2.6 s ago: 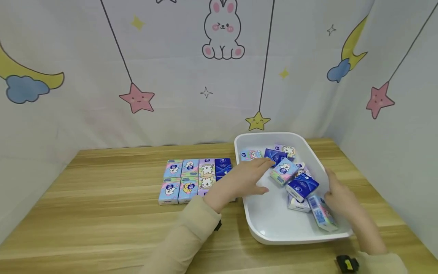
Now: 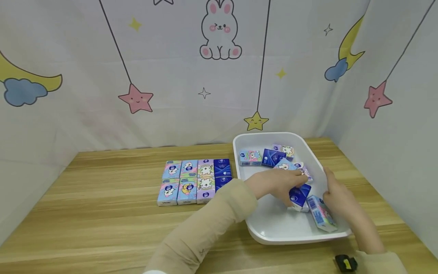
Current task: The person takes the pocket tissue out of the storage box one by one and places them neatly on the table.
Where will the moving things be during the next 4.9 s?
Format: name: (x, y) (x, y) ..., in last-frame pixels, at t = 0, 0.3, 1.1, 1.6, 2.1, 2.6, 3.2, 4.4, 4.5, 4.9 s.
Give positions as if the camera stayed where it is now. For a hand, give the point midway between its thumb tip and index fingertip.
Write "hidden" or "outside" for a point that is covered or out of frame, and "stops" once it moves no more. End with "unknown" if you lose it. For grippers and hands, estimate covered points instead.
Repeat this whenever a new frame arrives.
dark blue tissue pack: (299, 195) (298, 197) (280, 188) (260, 182) (234, 187) (227, 201) (229, 208) (228, 213) stops
left hand: (296, 193) (296, 195) (277, 186) (257, 182) (233, 185) (224, 199) (225, 205) (225, 210) stops

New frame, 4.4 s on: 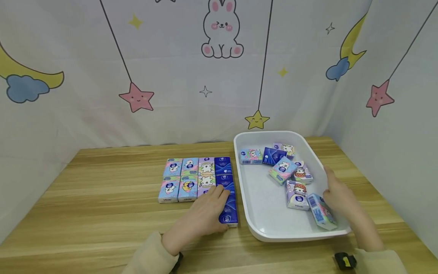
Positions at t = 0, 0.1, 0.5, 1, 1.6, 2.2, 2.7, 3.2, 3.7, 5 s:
left hand: (226, 208) (226, 208) (227, 208) (230, 203) (244, 194) (273, 198) (291, 197) (303, 199) (315, 209) (317, 217)

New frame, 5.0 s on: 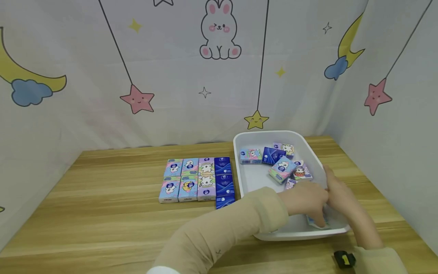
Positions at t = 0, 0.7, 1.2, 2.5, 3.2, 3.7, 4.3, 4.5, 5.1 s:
light blue and pink cartoon tissue pack: (317, 216) (307, 202) (301, 191) (251, 196) (215, 204) (204, 205) (202, 209) stops
left hand: (316, 216) (300, 203) (291, 195) (245, 196) (211, 202) (200, 204) stops

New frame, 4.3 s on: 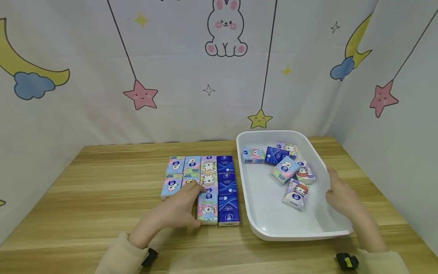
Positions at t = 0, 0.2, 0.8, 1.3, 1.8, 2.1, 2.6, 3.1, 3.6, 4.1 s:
left hand: (201, 206) (201, 207) (202, 206) (203, 203) (225, 190) (249, 186) (275, 183) (290, 189) (297, 197) (296, 201)

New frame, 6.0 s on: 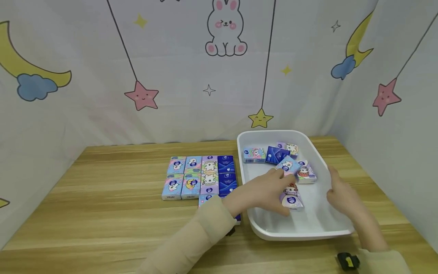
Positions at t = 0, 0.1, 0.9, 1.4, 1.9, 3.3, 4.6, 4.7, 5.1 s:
purple cartoon tissue pack: (291, 197) (289, 196) (264, 196) (249, 198) (231, 204) (188, 207) stops
left hand: (287, 198) (285, 196) (261, 195) (245, 196) (227, 200) (185, 203) (186, 206) (186, 206) (189, 204)

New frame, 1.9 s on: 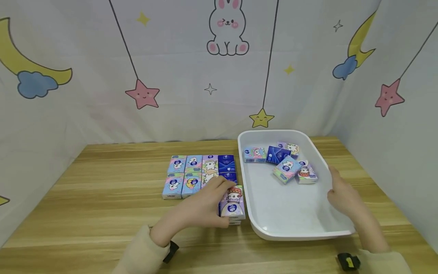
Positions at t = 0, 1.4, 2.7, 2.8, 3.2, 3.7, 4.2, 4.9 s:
purple cartoon tissue pack: (233, 203) (189, 206) (188, 208) (188, 208) (188, 208) (193, 210) stops
left hand: (228, 200) (185, 203) (187, 206) (187, 206) (189, 203) (202, 191) (219, 185) (253, 176)

